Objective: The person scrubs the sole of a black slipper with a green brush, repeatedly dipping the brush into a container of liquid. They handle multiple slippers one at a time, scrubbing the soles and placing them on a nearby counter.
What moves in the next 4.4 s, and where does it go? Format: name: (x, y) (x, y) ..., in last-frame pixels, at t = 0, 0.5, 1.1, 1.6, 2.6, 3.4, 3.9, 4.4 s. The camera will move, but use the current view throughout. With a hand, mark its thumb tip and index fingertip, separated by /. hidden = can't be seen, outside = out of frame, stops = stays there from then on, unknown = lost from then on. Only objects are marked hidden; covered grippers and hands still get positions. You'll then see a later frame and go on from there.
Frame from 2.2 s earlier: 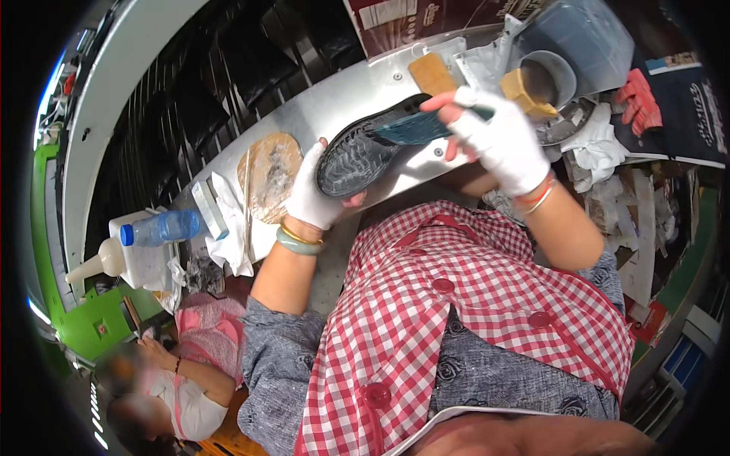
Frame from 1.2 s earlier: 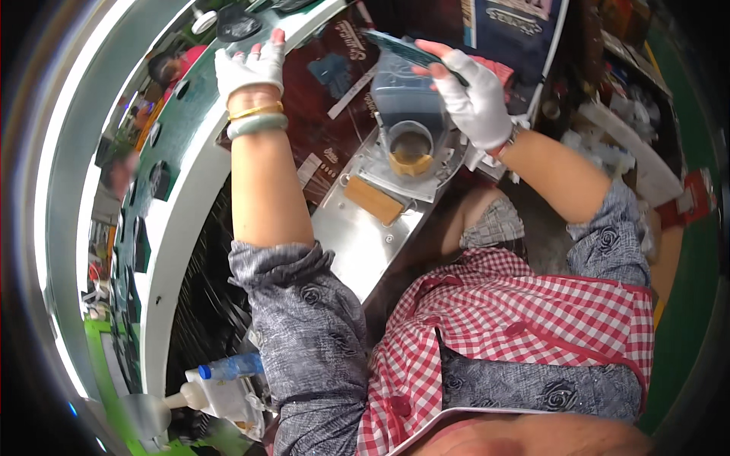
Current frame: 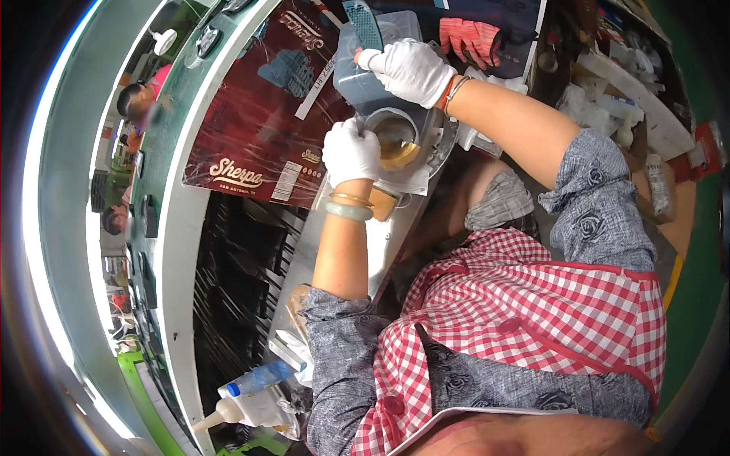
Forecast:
green brush: (366, 27) (363, 33) (380, 29) (381, 13) (364, 16) (357, 30) stops
left hand: (366, 127)/(361, 124) (404, 130)/(407, 124) (378, 175)/(371, 171) (427, 128)/(417, 121) (409, 120)/(402, 117) (415, 130)/(397, 119) (407, 129)/(396, 125) (406, 131)/(392, 120)
right hand: (375, 69)/(362, 60) (373, 74)/(362, 65) (380, 60)/(365, 58) (389, 47)/(373, 45) (378, 51)/(351, 45) (366, 67)/(352, 63) stops

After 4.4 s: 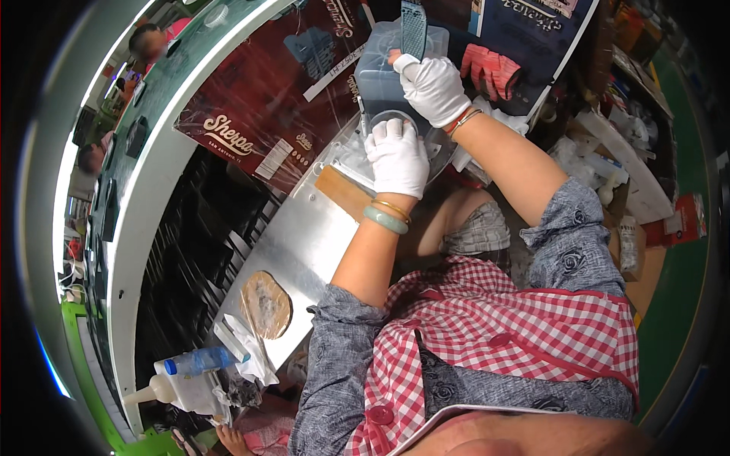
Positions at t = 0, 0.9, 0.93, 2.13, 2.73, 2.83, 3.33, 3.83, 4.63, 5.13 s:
left hand: (420, 140)/(410, 126) (403, 136)/(403, 124) (402, 136)/(402, 124) (400, 116)/(386, 105) (402, 116)/(388, 104) (400, 116)/(388, 104) (382, 129)/(378, 127) (406, 127)/(399, 119) (405, 134)/(404, 130) (400, 128)/(400, 128)

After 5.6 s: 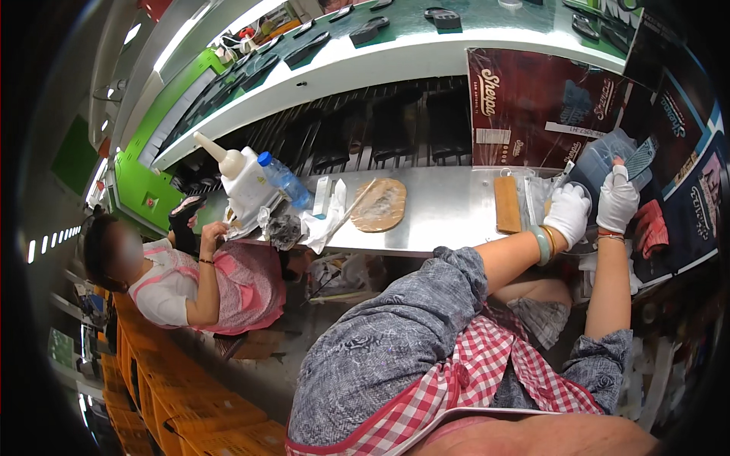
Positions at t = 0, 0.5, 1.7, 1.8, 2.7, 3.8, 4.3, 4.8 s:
left hand: (583, 215)/(583, 214) (583, 211)/(583, 210) (580, 226)/(578, 221) (580, 226)/(578, 221) (581, 216)/(579, 211) (574, 216)/(569, 212) (571, 212)/(566, 206) (578, 208)/(574, 207)

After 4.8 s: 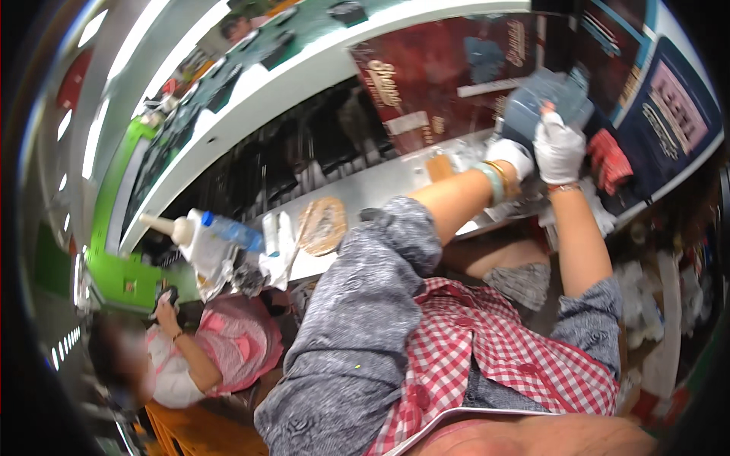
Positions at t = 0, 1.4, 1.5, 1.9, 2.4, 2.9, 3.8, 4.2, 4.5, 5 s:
green brush: (574, 93) (581, 113) (581, 114) (575, 110) (568, 103) (563, 98) (610, 114) (611, 112) (611, 110) (618, 115)
clump of dried glue: hidden (518, 179) (521, 164) (522, 186) (520, 160) (521, 79) (336, 224) (337, 224) (337, 226) (346, 231)
left hand: (525, 162)/(522, 162) (511, 172)/(512, 170) (508, 146)/(509, 149) (504, 192)/(504, 191) (499, 137)/(500, 137) (493, 56)/(493, 56) (321, 226)/(320, 224) (324, 234)/(321, 227) (330, 240)/(331, 230) (314, 235)/(316, 226)
right hand: (544, 119)/(543, 107) (556, 132)/(558, 122) (556, 132)/(557, 122) (551, 128)/(551, 120) (544, 125)/(545, 116) (542, 124)/(541, 118) (582, 128)/(582, 117) (583, 126)/(584, 117) (583, 125)/(584, 115) (586, 132)/(588, 118)

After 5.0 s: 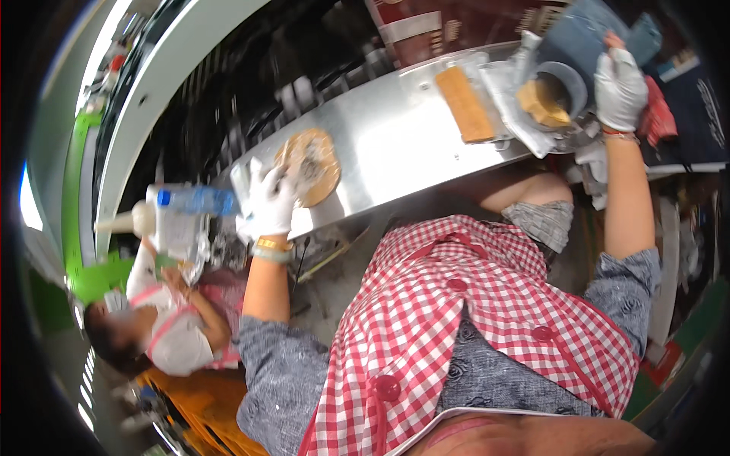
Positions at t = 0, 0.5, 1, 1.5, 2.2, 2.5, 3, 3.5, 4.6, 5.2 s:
green brush: (641, 41) (628, 44) (623, 41) (616, 36) (574, 87) (572, 92) (575, 79) (562, 99) (461, 144) (452, 180)
black slipper sole: hidden hidden outside outside (404, 151) (404, 151) (409, 90) (426, 128) (422, 117) (436, 121)
left hand: (282, 181)/(283, 170) outside unknown
right hand: (602, 50)/(604, 35) (595, 62)/(596, 50) (581, 57)/(597, 47) (578, 55)/(596, 45) (598, 100)/(590, 68) (582, 82)/(576, 80) (589, 68)/(583, 67) (582, 86)/(572, 86) (485, 123)/(474, 125) (471, 163)/(466, 164)

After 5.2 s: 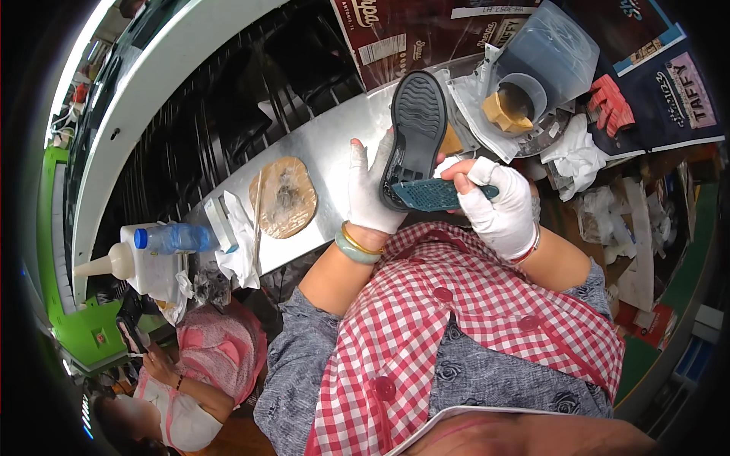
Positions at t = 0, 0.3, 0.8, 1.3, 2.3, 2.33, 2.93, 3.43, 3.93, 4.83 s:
green brush: (436, 195) (428, 201) (411, 206) (444, 213) (528, 113) (525, 116) (458, 142) (477, 102) (457, 152) (425, 195)
black slipper sole: (414, 137) (426, 160) (430, 212) (422, 218) (391, 141) (395, 136) (416, 123) (426, 131) (418, 127) (423, 167)
left hand: (353, 141)/(410, 124) (359, 139)/(423, 139) (400, 148)/(441, 165) (386, 151)/(427, 192) (349, 158)/(389, 149) (353, 150)/(394, 141) (376, 146)/(417, 128) (397, 169)/(428, 135) (380, 151)/(417, 134) (367, 153)/(422, 154)
right hand: (452, 179)/(448, 180) (443, 180)/(436, 182) (406, 183)/(405, 189) (465, 186)/(459, 190) (561, 103)/(547, 103) (558, 105)/(543, 105) (487, 129)/(471, 127) (505, 98)/(492, 94) (484, 137)/(471, 139) (441, 166)/(430, 175)

